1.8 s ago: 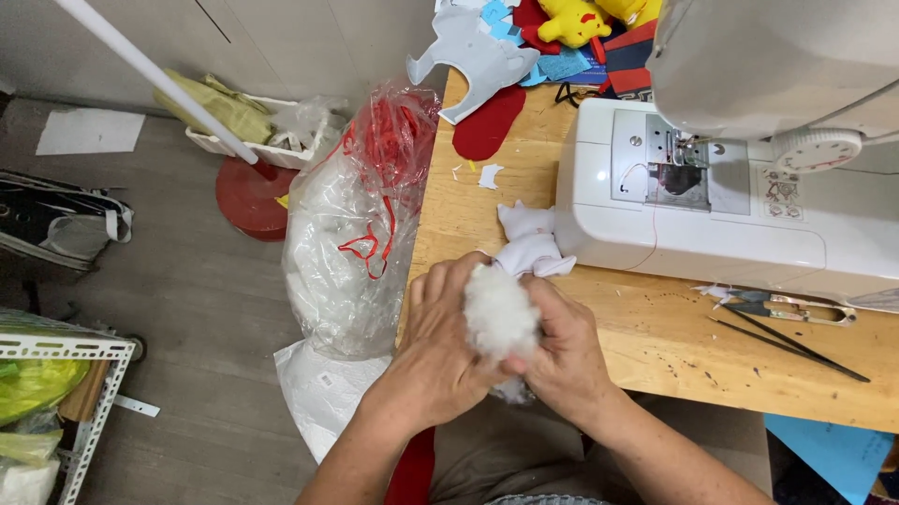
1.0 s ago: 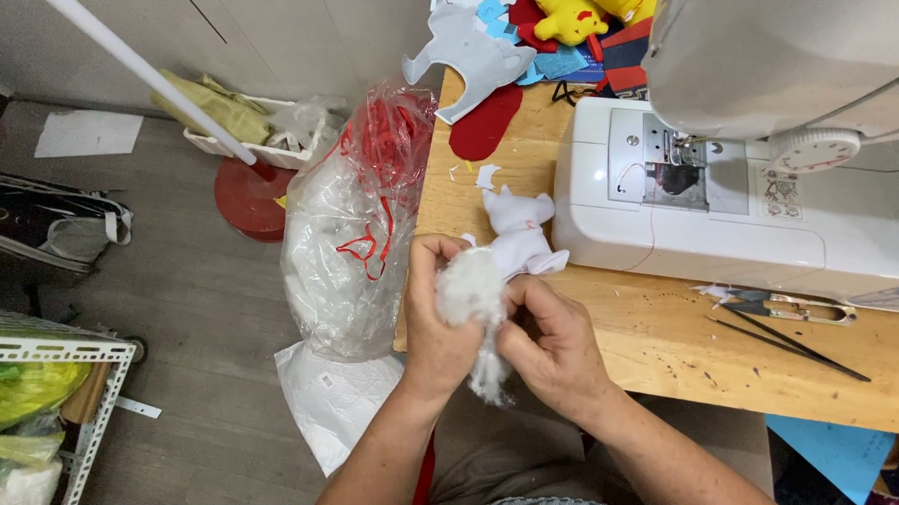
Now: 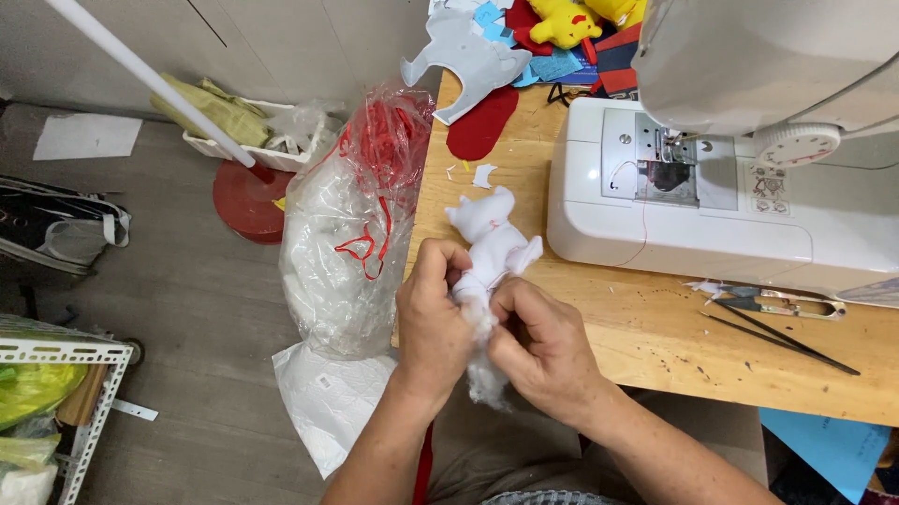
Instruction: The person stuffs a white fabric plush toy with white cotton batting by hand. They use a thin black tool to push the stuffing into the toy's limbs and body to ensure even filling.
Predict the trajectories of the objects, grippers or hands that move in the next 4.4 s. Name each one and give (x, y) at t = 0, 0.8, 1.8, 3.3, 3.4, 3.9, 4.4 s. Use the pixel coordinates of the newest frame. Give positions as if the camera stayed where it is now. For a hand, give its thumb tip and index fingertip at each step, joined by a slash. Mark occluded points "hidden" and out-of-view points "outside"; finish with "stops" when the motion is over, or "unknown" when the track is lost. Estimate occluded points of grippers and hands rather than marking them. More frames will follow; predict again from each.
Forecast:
white fabric plush toy: (493, 250) (502, 256) (500, 254) (501, 257) (511, 250) (500, 256) (481, 257)
wad of white cotton batting: (482, 345) (474, 362) (490, 350) (448, 306) (444, 300) (489, 329) (465, 322)
left hand: (479, 288)/(464, 269) (468, 311)/(455, 292) (476, 317)/(489, 298) (460, 302)/(454, 275) (465, 300)/(443, 271) (478, 322)/(467, 316) (464, 315)/(449, 309)
right hand: (500, 327)/(502, 327) (488, 327)/(497, 332) (501, 314)/(503, 311) (484, 331)/(493, 333) (493, 323)/(499, 325) (503, 315)/(510, 316) (483, 338)/(496, 341)

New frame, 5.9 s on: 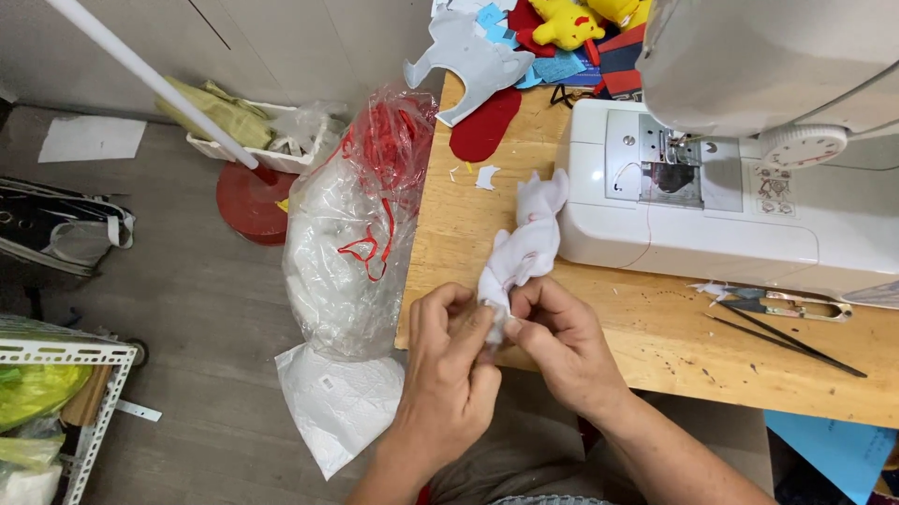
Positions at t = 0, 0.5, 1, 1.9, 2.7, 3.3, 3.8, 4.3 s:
white fabric plush toy: (523, 250) (517, 256) (512, 269) (527, 272) (507, 266) (491, 273) (466, 293) (496, 285)
left hand: (479, 344)/(494, 307) (478, 322)/(492, 317) (460, 312)/(464, 305) (478, 318)/(466, 312) (445, 315)/(444, 322) (504, 356)/(504, 364) (442, 304)/(454, 232) (451, 304)/(476, 233)
right hand: (511, 320)/(524, 325) (496, 334)/(509, 339) (495, 339)/(513, 322) (512, 297)/(501, 247) (477, 337)/(490, 340) (506, 312)/(532, 320) (509, 328)/(504, 327) (536, 316)/(509, 287)

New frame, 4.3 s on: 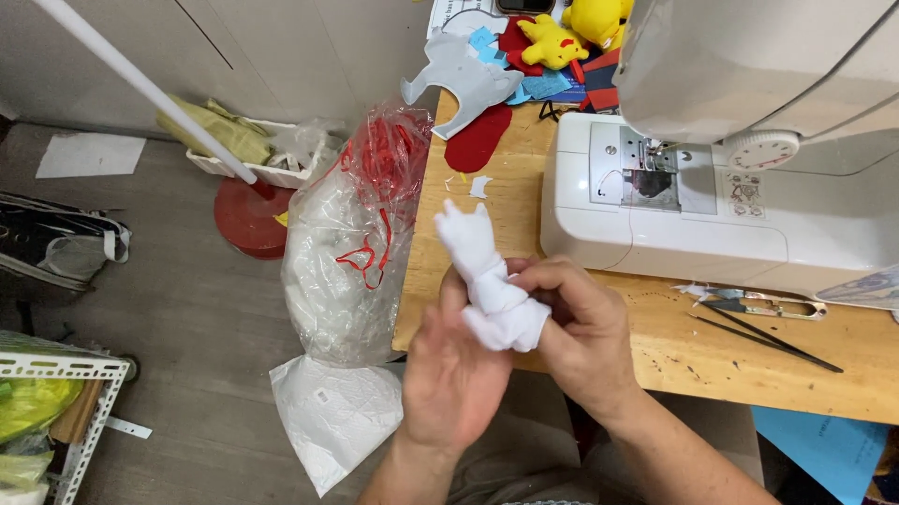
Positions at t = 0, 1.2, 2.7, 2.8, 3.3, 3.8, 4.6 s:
white fabric plush toy: (489, 285) (488, 299) (495, 271) (496, 271) (500, 281) (486, 268) (551, 288)
left hand: (447, 301)/(470, 236) (461, 271)/(467, 277) (514, 378)/(527, 323) (512, 366)/(521, 317) (503, 341)/(501, 308) (501, 327)/(475, 274) (527, 369)/(507, 306)
right hand: (527, 315)/(501, 287) (541, 295)/(519, 245) (519, 265)/(492, 276) (522, 269)/(484, 281) (527, 300)/(482, 298) (506, 311)/(499, 323) (557, 270)/(562, 220)

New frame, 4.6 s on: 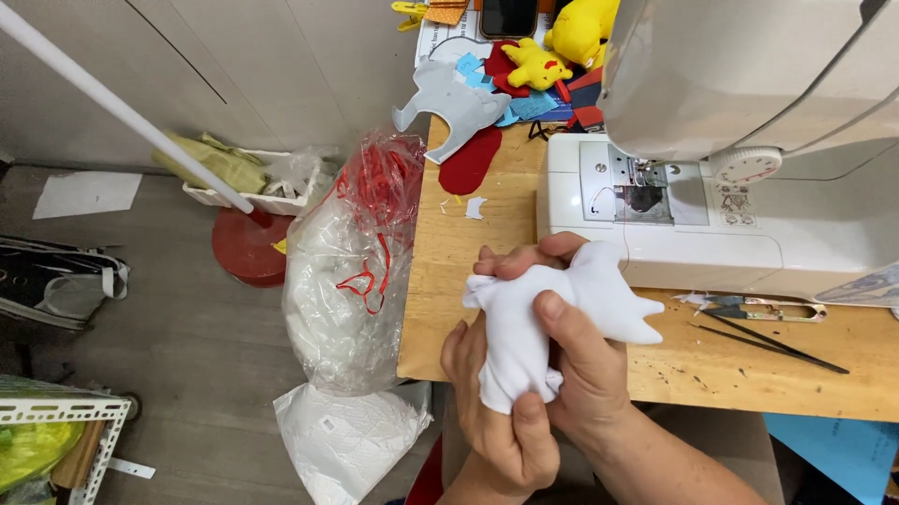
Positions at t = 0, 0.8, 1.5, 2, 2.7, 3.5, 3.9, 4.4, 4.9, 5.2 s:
white fabric plush toy: (541, 316) (570, 313) (582, 340) (587, 328) (578, 325) (602, 337) (590, 327) (564, 309) (563, 305) (584, 318)
left hand: (523, 397)/(501, 334) (559, 311)/(497, 299) (567, 423)/(487, 300) (567, 377)/(480, 297) (569, 360)/(527, 290) (563, 372)/(534, 318) (569, 328)/(530, 293) (541, 332)/(518, 295) (548, 313)/(531, 295) (557, 335)/(535, 290)
right hand: (543, 301)/(546, 249) (576, 319)/(526, 265) (584, 339)/(558, 267) (657, 317)/(526, 290) (606, 289)/(557, 259) (691, 292)/(545, 265) (638, 308)/(579, 270) (542, 298)/(523, 302) (537, 321)/(525, 298) (550, 319)/(557, 279)

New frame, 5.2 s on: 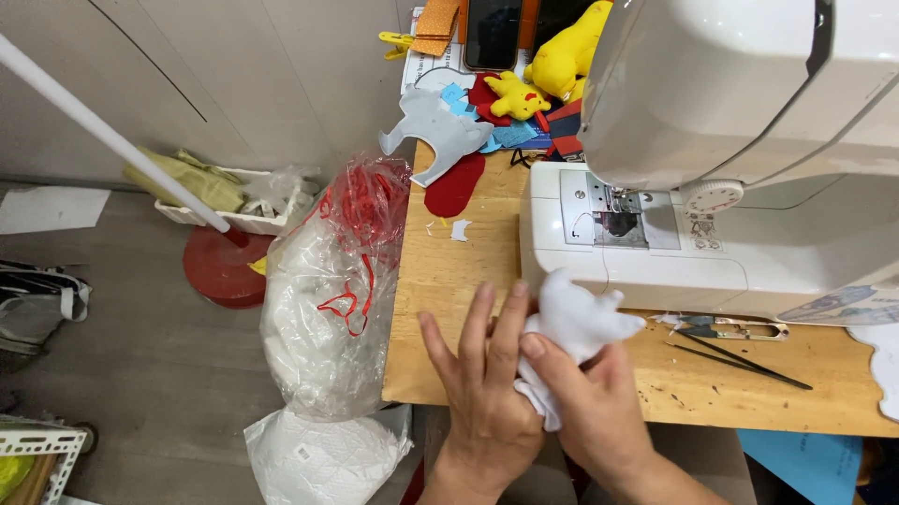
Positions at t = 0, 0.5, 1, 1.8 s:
white fabric plush toy: (569, 334) (583, 348) (586, 324) (587, 310)
left hand: (544, 350)/(523, 307) (563, 343)/(500, 312) (566, 335)/(516, 290) (583, 393)/(559, 324)
right hand: (537, 335)/(542, 296) (572, 322)/(563, 269) (593, 312)/(574, 278) (583, 326)/(553, 279)

